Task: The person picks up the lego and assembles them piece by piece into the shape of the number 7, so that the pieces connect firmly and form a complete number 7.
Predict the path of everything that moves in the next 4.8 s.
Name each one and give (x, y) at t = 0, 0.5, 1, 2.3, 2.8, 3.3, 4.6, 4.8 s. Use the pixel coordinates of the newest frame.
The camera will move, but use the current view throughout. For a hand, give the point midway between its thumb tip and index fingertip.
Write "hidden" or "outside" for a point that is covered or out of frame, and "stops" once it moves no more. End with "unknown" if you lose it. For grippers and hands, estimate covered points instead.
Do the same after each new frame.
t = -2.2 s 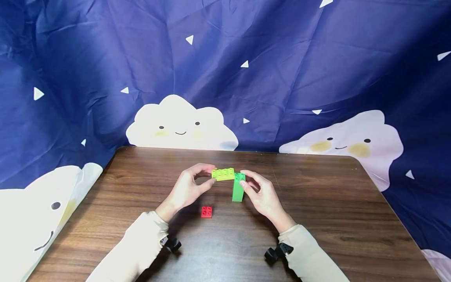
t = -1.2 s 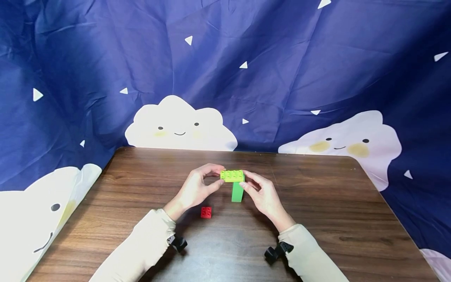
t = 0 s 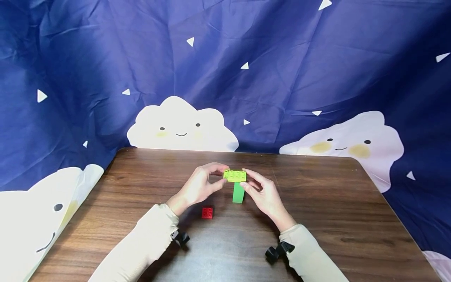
left hand: (232, 175) (233, 176) (233, 176) (233, 176) (233, 175) (233, 176) (222, 186) (219, 190)

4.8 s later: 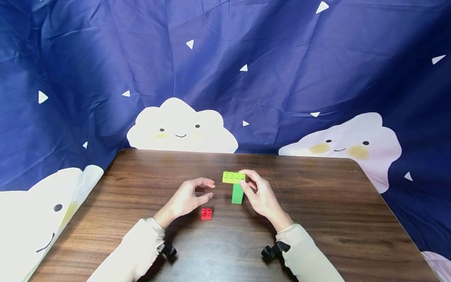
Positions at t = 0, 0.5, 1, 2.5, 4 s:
red 2x2 lego brick: (206, 214) (206, 214) (206, 214) (207, 213) (208, 197)
left hand: (219, 190) (214, 196) (211, 203) (208, 212) (210, 200)

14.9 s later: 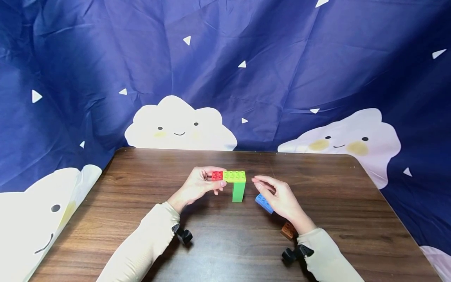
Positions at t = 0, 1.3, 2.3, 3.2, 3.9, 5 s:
blue 2x4 lego brick: (264, 204) (266, 203) (267, 200) (265, 197) (265, 190) (264, 178)
right hand: (261, 181) (273, 199) (275, 200) (273, 197) (273, 190) (272, 178)

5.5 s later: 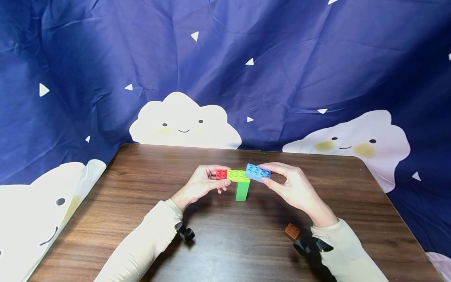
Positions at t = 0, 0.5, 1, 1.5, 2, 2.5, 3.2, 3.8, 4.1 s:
blue 2x4 lego brick: (258, 173) (247, 171) (241, 171) (234, 170) (230, 170) stops
right hand: (265, 174) (255, 171) (248, 170) (242, 169) (238, 169) (236, 169) stops

